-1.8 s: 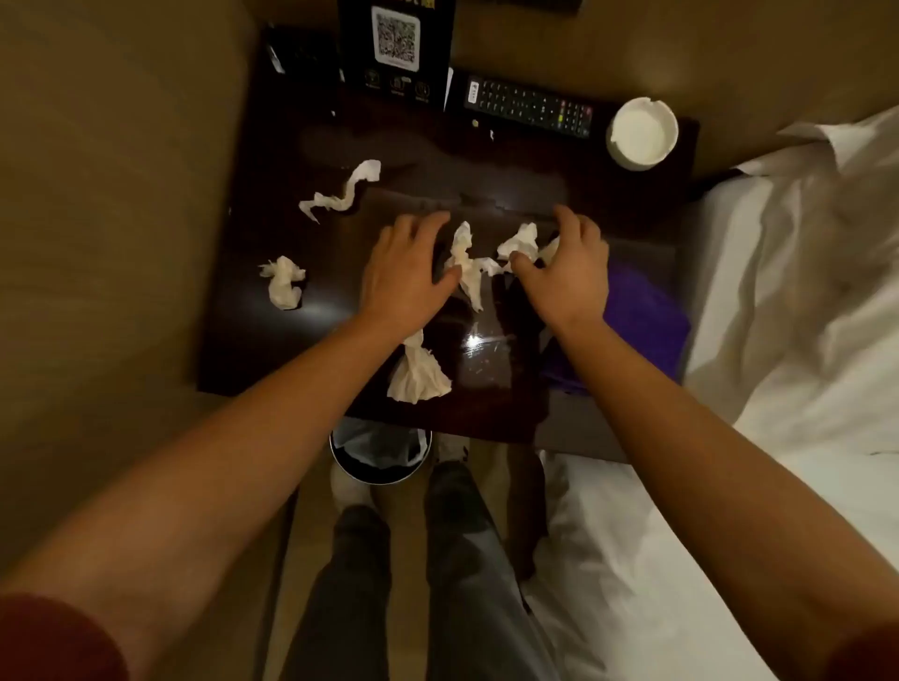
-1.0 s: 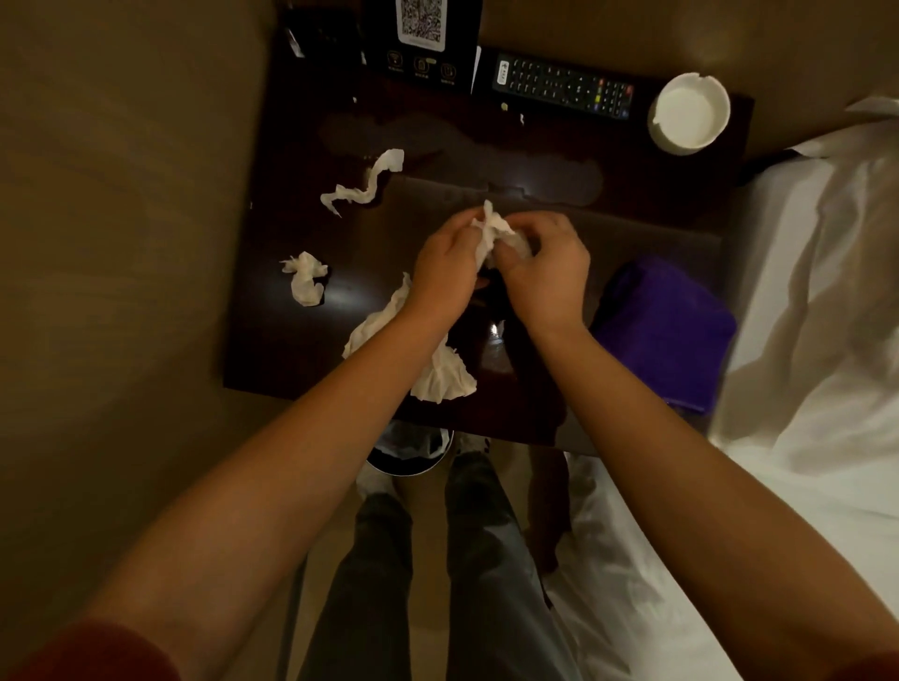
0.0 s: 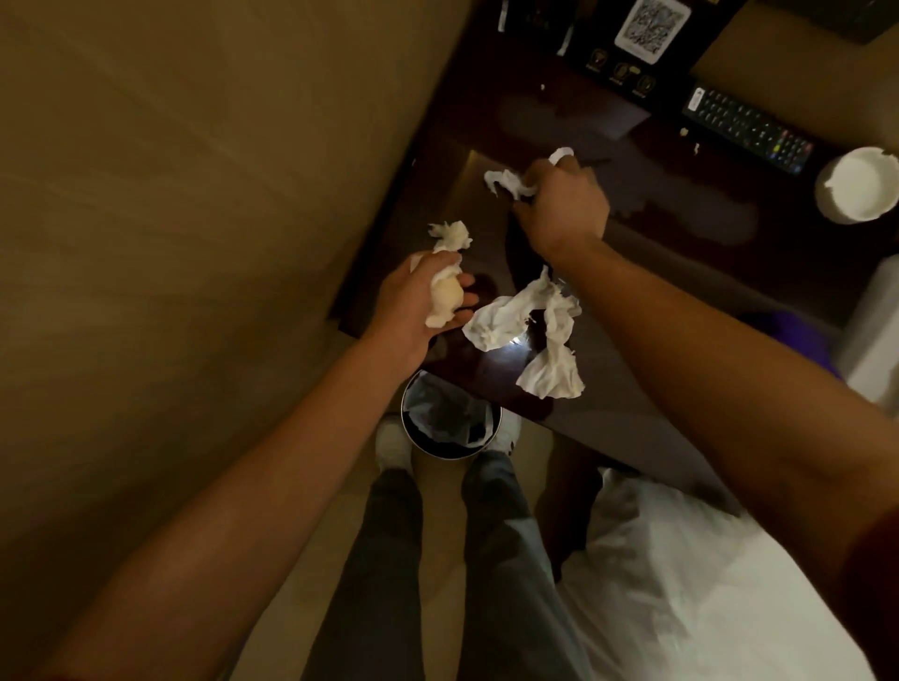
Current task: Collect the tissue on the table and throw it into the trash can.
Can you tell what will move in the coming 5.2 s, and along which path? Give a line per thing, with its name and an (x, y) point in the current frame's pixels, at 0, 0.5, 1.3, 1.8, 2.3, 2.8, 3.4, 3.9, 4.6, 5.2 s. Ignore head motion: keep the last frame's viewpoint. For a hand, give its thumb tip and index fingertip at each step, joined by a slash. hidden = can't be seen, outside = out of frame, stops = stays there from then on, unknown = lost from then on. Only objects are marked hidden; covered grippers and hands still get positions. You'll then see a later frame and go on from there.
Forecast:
crumpled white tissue: (444, 295) (432, 324) (400, 357) (430, 373) (437, 380) (433, 388) (447, 370) (479, 386) (513, 416) (447, 444)
small white tissue ball: (451, 236) (451, 236) (432, 269) (457, 342) hidden hidden hidden hidden hidden hidden
large crumpled white tissue: (504, 317) (504, 317) (504, 317) (504, 317) (514, 304) (478, 324) hidden hidden hidden hidden
fan-shaped white tissue: (555, 351) (555, 351) (555, 351) (555, 351) (555, 351) (555, 351) (550, 347) (546, 349) (526, 429) hidden
left hand: (455, 256)/(459, 259) (423, 261)/(447, 265) (385, 314)/(413, 329) (423, 309)/(454, 318) (437, 353)/(452, 353) (432, 357)/(440, 353) (460, 347)/(457, 345) (494, 369)/(494, 349) (531, 386)/(535, 383) (451, 420)/(452, 412)
right hand: (523, 198)/(537, 178) (441, 302)/(440, 294) (441, 266)/(432, 253) (430, 344)/(432, 330) (474, 349)/(490, 326) (482, 351)/(483, 334) (545, 326)/(565, 300) (562, 354)/(560, 332) (552, 408)/(558, 384) (455, 426)/(452, 431)

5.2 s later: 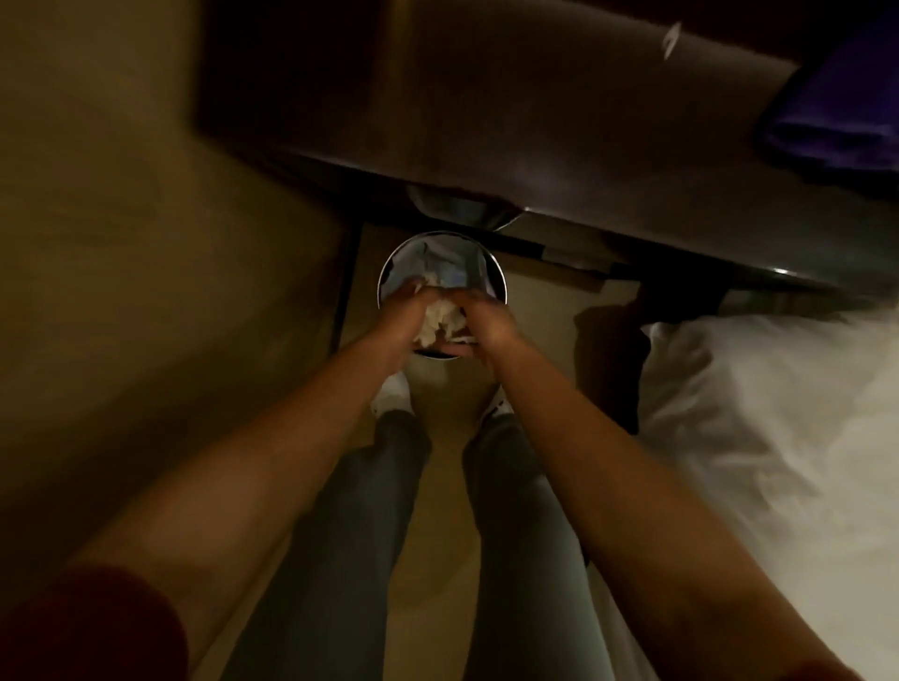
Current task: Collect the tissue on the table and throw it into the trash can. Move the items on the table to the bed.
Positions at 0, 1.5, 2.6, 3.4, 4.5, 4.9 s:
left hand: (440, 289)/(441, 283) (479, 287)/(469, 252) unknown
right hand: (446, 296)/(443, 302) (518, 298)/(530, 259) outside outside outside outside

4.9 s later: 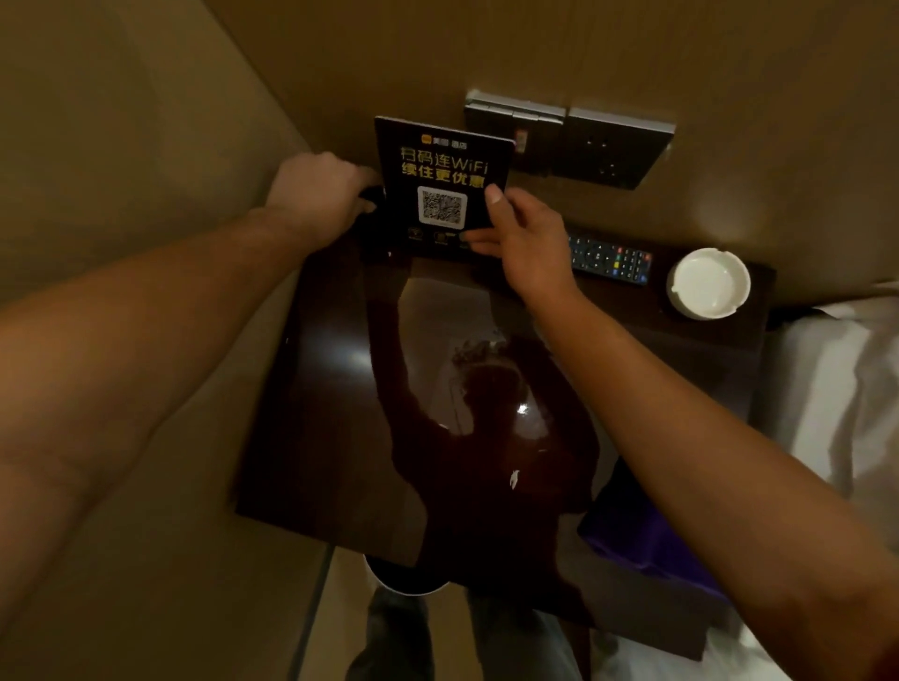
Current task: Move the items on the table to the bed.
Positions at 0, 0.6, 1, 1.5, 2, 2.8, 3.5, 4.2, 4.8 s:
black WiFi QR code sign: (442, 190) (589, 377) outside outside outside outside outside outside outside
small acrylic card stand: (371, 198) (372, 333) (530, 621) outside outside outside outside outside outside
left hand: (367, 200)/(373, 177) (379, 321)/(392, 288) (540, 619)/(575, 578) outside outside outside outside outside outside
right hand: (494, 196)/(479, 201) (667, 407)/(626, 405) outside outside outside outside outside outside outside

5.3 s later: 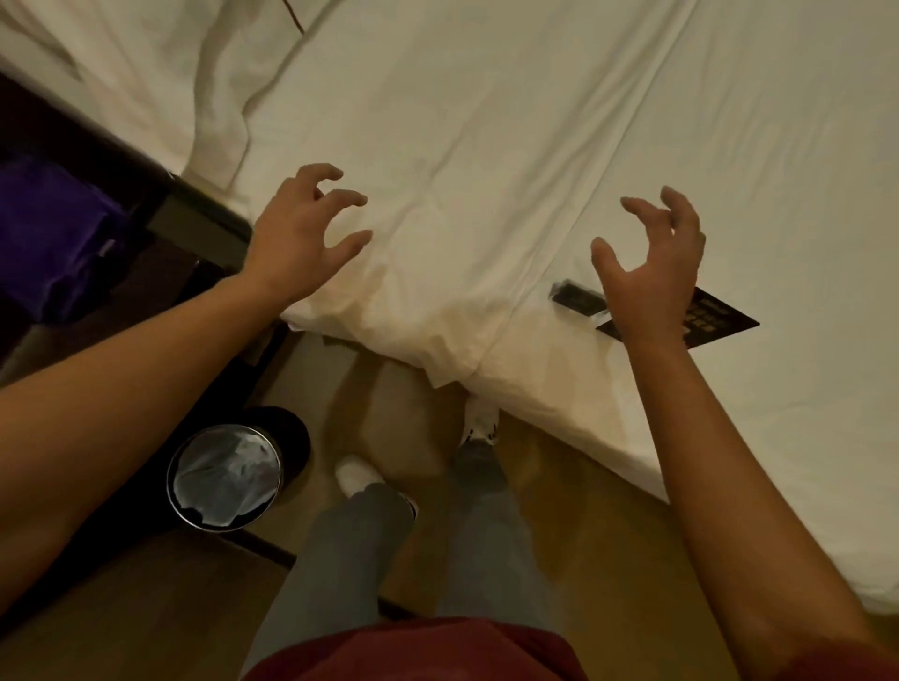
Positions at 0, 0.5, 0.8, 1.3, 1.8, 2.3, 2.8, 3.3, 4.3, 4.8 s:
black remote control: outside outside outside outside outside outside outside (7, 153) (542, 218) (701, 244)
white round ashtray: outside outside outside outside outside outside outside (34, 75) (775, 249) outside
left hand: (368, 236)/(360, 204) (84, 211)/(49, 164) outside outside outside outside outside outside (564, 257)/(587, 215) (772, 289)/(800, 252)
right hand: (598, 243)/(622, 207) (297, 173)/(310, 114) (10, 141)/outside outside outside outside outside (24, 127)/(41, 2) (709, 267)/(780, 195) (846, 340)/outside

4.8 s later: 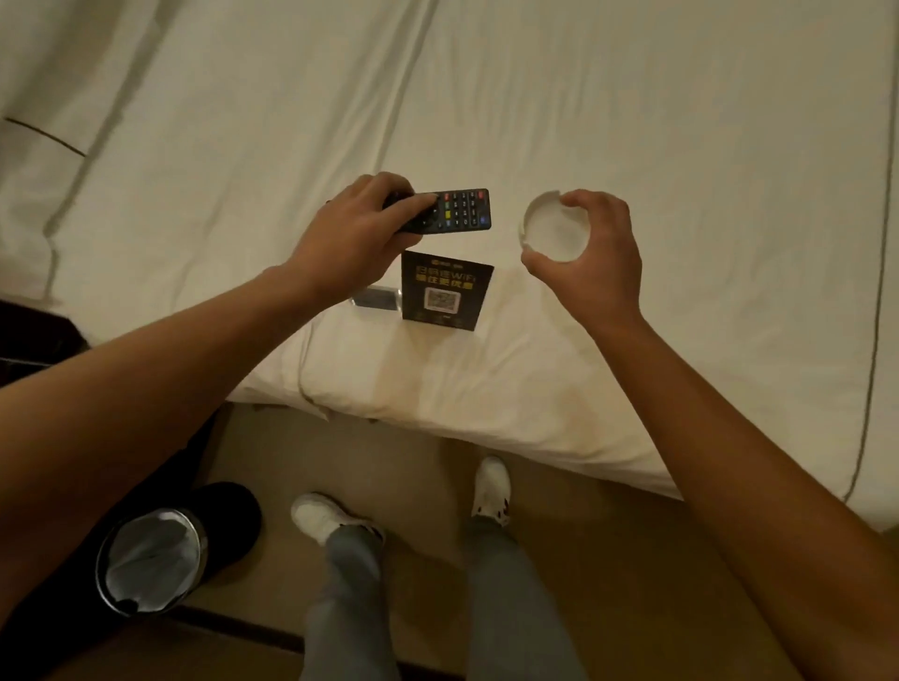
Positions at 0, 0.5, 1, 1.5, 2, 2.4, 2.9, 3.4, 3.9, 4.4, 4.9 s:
black remote control: (426, 212) (557, 258) (542, 318) (525, 340) (516, 339) (522, 337) (524, 333) (524, 333) hidden hidden hidden
white round ashtray: (555, 229) (720, 286) (696, 341) (646, 347) (634, 348) (622, 344) (605, 336) (579, 325) hidden hidden hidden
left hand: (410, 231)/(423, 190) (587, 274)/(604, 241) (577, 333)/(592, 306) (554, 344)/(567, 321) (544, 339)/(554, 319) (538, 335)/(551, 314) (543, 314)/(543, 291) (335, 233)/(322, 206) (103, 276)/(87, 249) outside outside
right hand: (523, 254)/(564, 202) (673, 305)/(715, 266) (659, 360)/(690, 323) (618, 368)/(646, 331) (608, 370)/(640, 330) (599, 367)/(631, 322) (580, 292)/(610, 256) (425, 222)/(435, 179) (205, 212)/(194, 161) outside outside

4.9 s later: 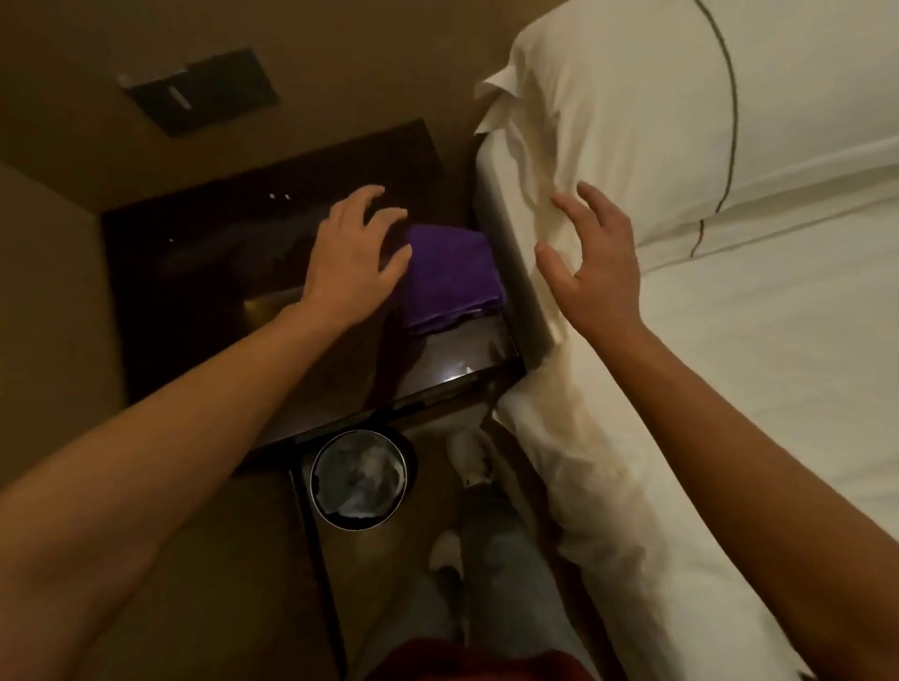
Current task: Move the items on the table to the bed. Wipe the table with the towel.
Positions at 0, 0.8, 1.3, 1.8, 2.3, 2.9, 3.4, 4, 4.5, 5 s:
purple towel: (449, 275) (434, 260) (393, 185) (339, 197) (224, 217) (199, 210) (166, 230) (221, 361) (271, 202) (249, 230)
left hand: (405, 250)/(395, 215) (233, 330)/(206, 316) (194, 340)/(149, 327) (222, 347)/(160, 336) (221, 346)/(156, 337) (195, 356)/(143, 346) (207, 409)/(148, 406) (149, 405)/(140, 409) (190, 387)/(152, 380) (188, 376)/(155, 376)
right hand: (543, 244)/(559, 197) (421, 275)/(424, 230) (386, 181)/(405, 149) (314, 198)/(328, 159) (208, 230)/(202, 191) (201, 199)/(191, 168) (140, 251)/(133, 224) (220, 391)/(182, 374) (270, 193)/(260, 163) (234, 253)/(216, 224)

